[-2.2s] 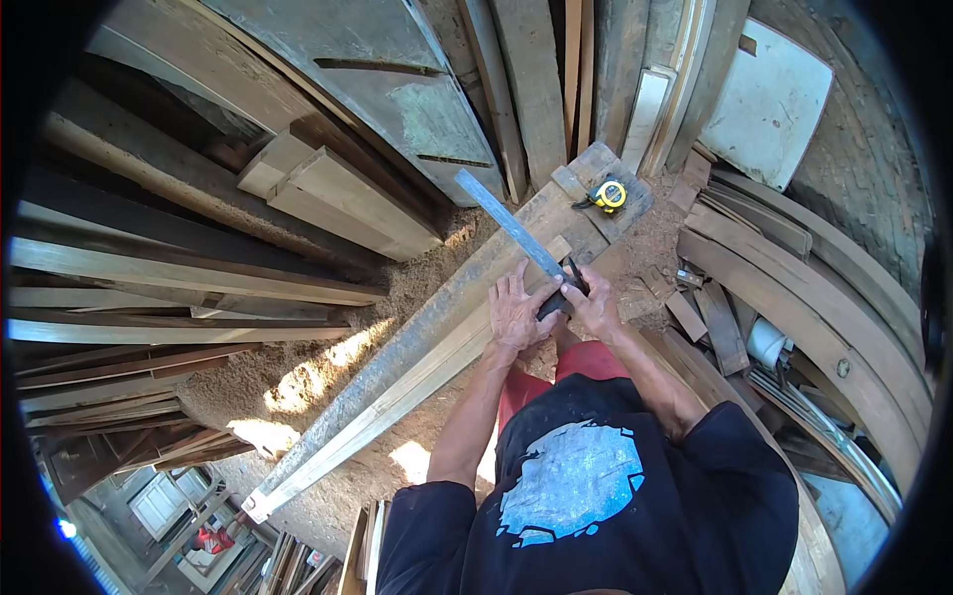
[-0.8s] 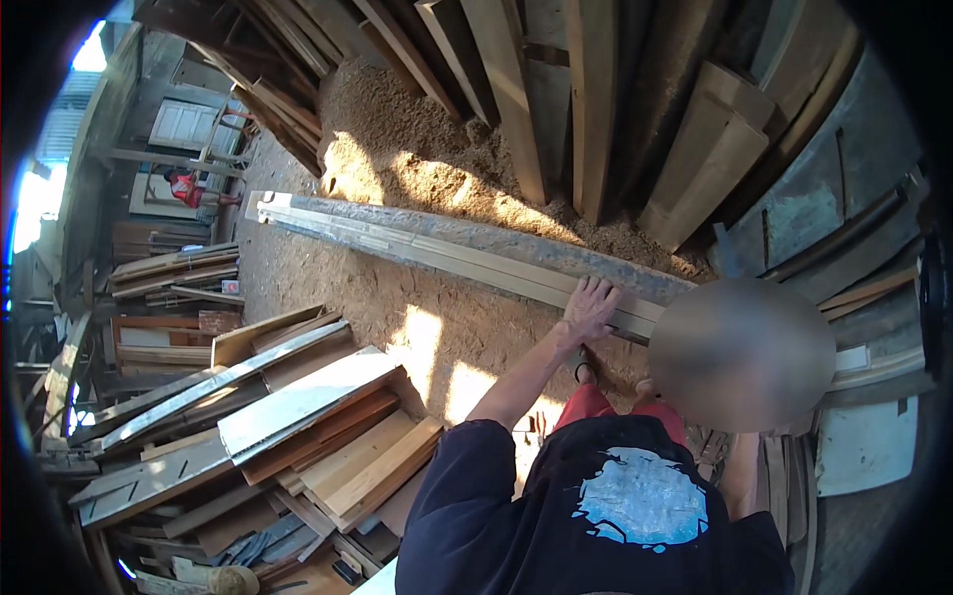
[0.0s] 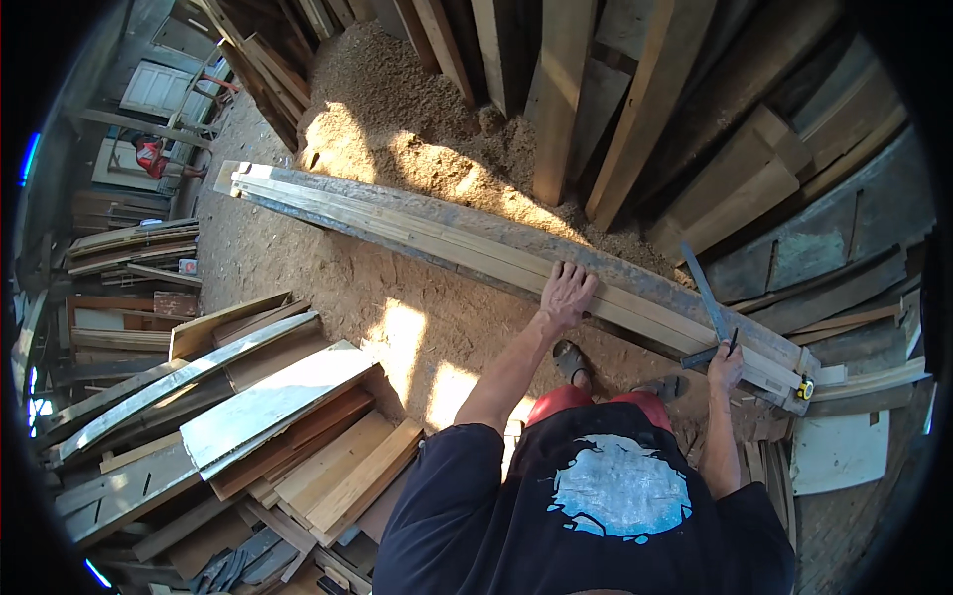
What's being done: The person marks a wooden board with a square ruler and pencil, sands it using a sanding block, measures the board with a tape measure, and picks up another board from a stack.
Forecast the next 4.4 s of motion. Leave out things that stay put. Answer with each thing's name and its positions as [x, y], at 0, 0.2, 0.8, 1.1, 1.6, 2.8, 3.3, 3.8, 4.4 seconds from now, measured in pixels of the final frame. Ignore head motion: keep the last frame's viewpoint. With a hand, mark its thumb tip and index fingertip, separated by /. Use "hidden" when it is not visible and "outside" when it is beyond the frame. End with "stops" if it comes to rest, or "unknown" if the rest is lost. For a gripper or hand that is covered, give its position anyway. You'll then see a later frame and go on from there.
steel try square with black handle: [709, 300] [708, 296] [655, 268] [605, 251] [572, 251] [570, 254] [527, 254] [497, 249] [528, 282]
black pencil: [733, 342] [733, 339] [686, 288] [644, 261] [603, 278] [590, 282] [524, 305] [490, 301] [499, 331]
left hand: [578, 309]/[589, 280] [579, 309]/[591, 280] [582, 310]/[592, 280] [554, 296]/[553, 252] [411, 257]/[401, 222] [411, 251]/[416, 215] [391, 247]/[410, 213] stops
right hand: [726, 339]/[730, 347] [724, 338]/[733, 345] [671, 295]/[684, 293] [629, 275]/[639, 274] [589, 280]/[603, 285] [574, 284]/[586, 286] [508, 292]/[513, 298] [476, 290]/[479, 293] [492, 317]/[495, 318]

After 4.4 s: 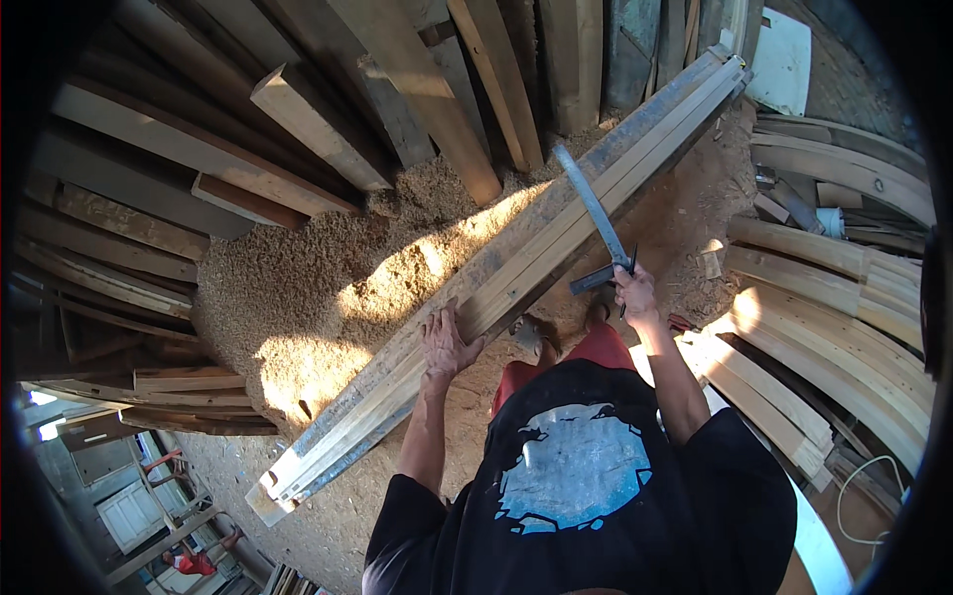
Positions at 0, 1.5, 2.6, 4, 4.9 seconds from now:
steel try square with black handle: [599, 216] [525, 222] [522, 224] [462, 278] [469, 274]
black pencil: [631, 265] [606, 245] [579, 268] [521, 322] [526, 315]
left hand: [479, 342]/[454, 299] [557, 296]/[564, 259] [554, 299]/[561, 261] [498, 355]/[501, 319] [504, 351]/[505, 312]
right hand: [615, 266]/[616, 265] [596, 240]/[593, 240] [570, 270]/[570, 271] [505, 336]/[504, 334] [512, 330]/[510, 331]

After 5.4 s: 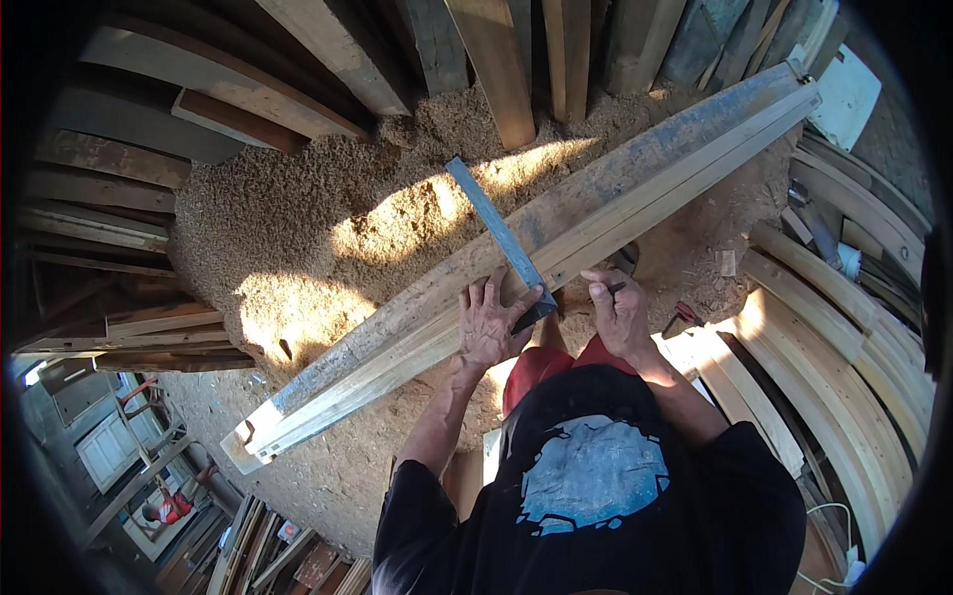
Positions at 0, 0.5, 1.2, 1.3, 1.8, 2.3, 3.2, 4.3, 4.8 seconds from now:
steel try square with black handle: [503, 235] [503, 235] [502, 234] [502, 235] [502, 234] [519, 235] [675, 150] [618, 107] [602, 150]
black pencil: [612, 289] [583, 306] [581, 304] [584, 305] [578, 306] [574, 287] [726, 193] [632, 103] [629, 162]
left hand: [527, 332]/[541, 291] [527, 331]/[542, 290] [527, 330]/[541, 290] [527, 330]/[541, 291] [526, 329]/[540, 289] [533, 326]/[525, 277] [527, 302]/[492, 255] [551, 304]/[508, 306] [553, 252]/[511, 243]
right hand: [591, 284]/[587, 276] [569, 303]/[563, 291] [565, 297]/[560, 290] [569, 300]/[564, 295] [567, 309]/[564, 306] [558, 293]/[554, 303] [707, 191]/[692, 189] [626, 129]/[635, 123] [636, 185]/[624, 158]

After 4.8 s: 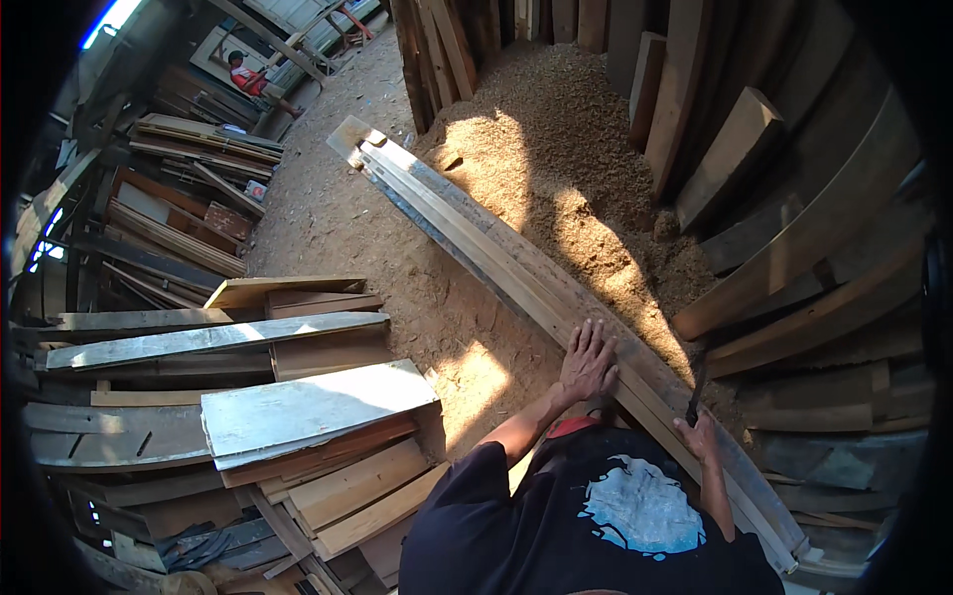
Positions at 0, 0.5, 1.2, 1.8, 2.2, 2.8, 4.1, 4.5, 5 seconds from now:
steel try square with black handle: [695, 390] [695, 398] [657, 317] [458, 219] [429, 196] [407, 169] [403, 154] stops
black pencil: [691, 414] [695, 412] [664, 313] [460, 244] [418, 219] [422, 176] [399, 160] stops
left hand: [614, 370]/[613, 337] [618, 370]/[615, 343] [599, 373]/[601, 339] [451, 291]/[444, 269] [422, 239]/[424, 231] [398, 199]/[405, 199] [385, 179]/[394, 182] stops
right hand: [676, 423]/[693, 410] [680, 425]/[692, 414] [647, 316]/[652, 331] [445, 255]/[449, 256] [407, 228]/[411, 229] [417, 181]/[424, 176] [396, 163]/[400, 160] stops

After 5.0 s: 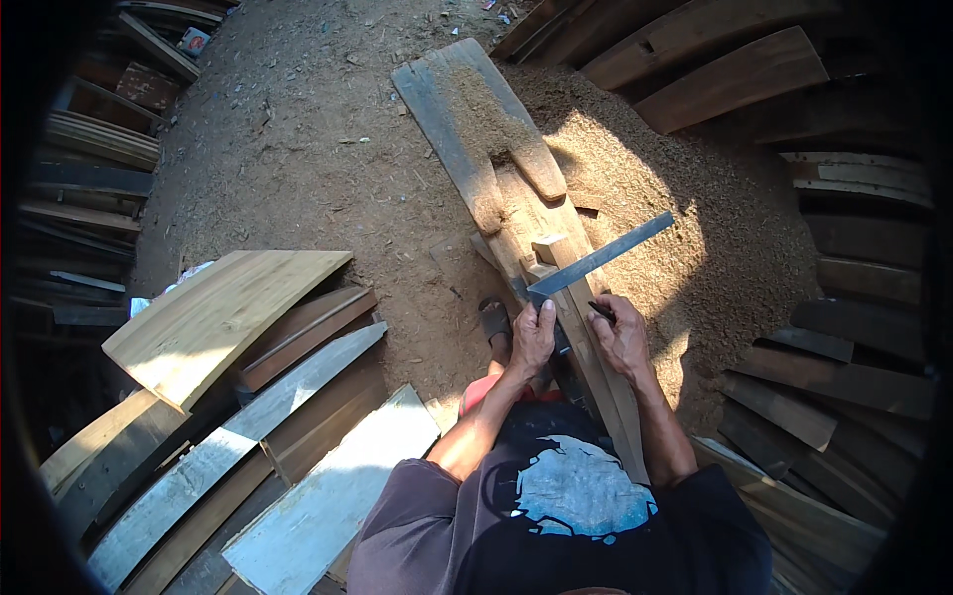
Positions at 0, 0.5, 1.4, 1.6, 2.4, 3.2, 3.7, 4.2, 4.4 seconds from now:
steel try square with black handle: [593, 262] [592, 262] [593, 261] [593, 261] [568, 275] stops
black pencil: [602, 311] [605, 312] [603, 311] [603, 311] [586, 256] [584, 249] [594, 251] stops
right hand: [596, 315]/[599, 302] [599, 315]/[601, 301] [598, 315]/[599, 302] [598, 316]/[600, 302] [572, 263]/[567, 260] [573, 252]/[572, 259] [583, 257]/[584, 260] stops

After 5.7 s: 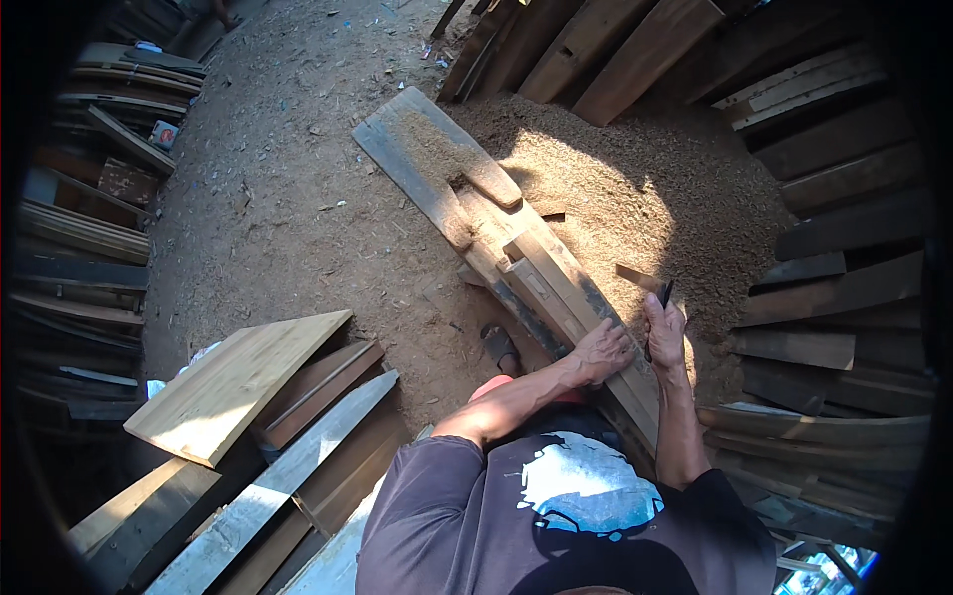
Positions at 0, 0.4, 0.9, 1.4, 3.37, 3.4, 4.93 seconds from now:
steel try square with black handle: [643, 281] [695, 325] [733, 451] [695, 561] [733, 557] [734, 557] [727, 500]
black pencil: [666, 296] [706, 350] [731, 468] hidden hidden hidden hidden
long pale wooden board: [631, 379] [631, 379] [631, 379] [631, 379] [632, 421] [631, 422] [617, 439]
left hand: [617, 362]/[620, 356] [599, 353]/[614, 349] [627, 417]/[663, 401] [630, 426]/[660, 396] [703, 477]/[706, 454] [703, 477]/[706, 453] [690, 489]/[704, 466]
right hand: [650, 293]/[641, 303] [699, 340]/[689, 354] [733, 459]/[721, 463] [701, 554]/[694, 553] [737, 552]/[731, 552] [738, 551]/[732, 551] [725, 501]/[721, 505]

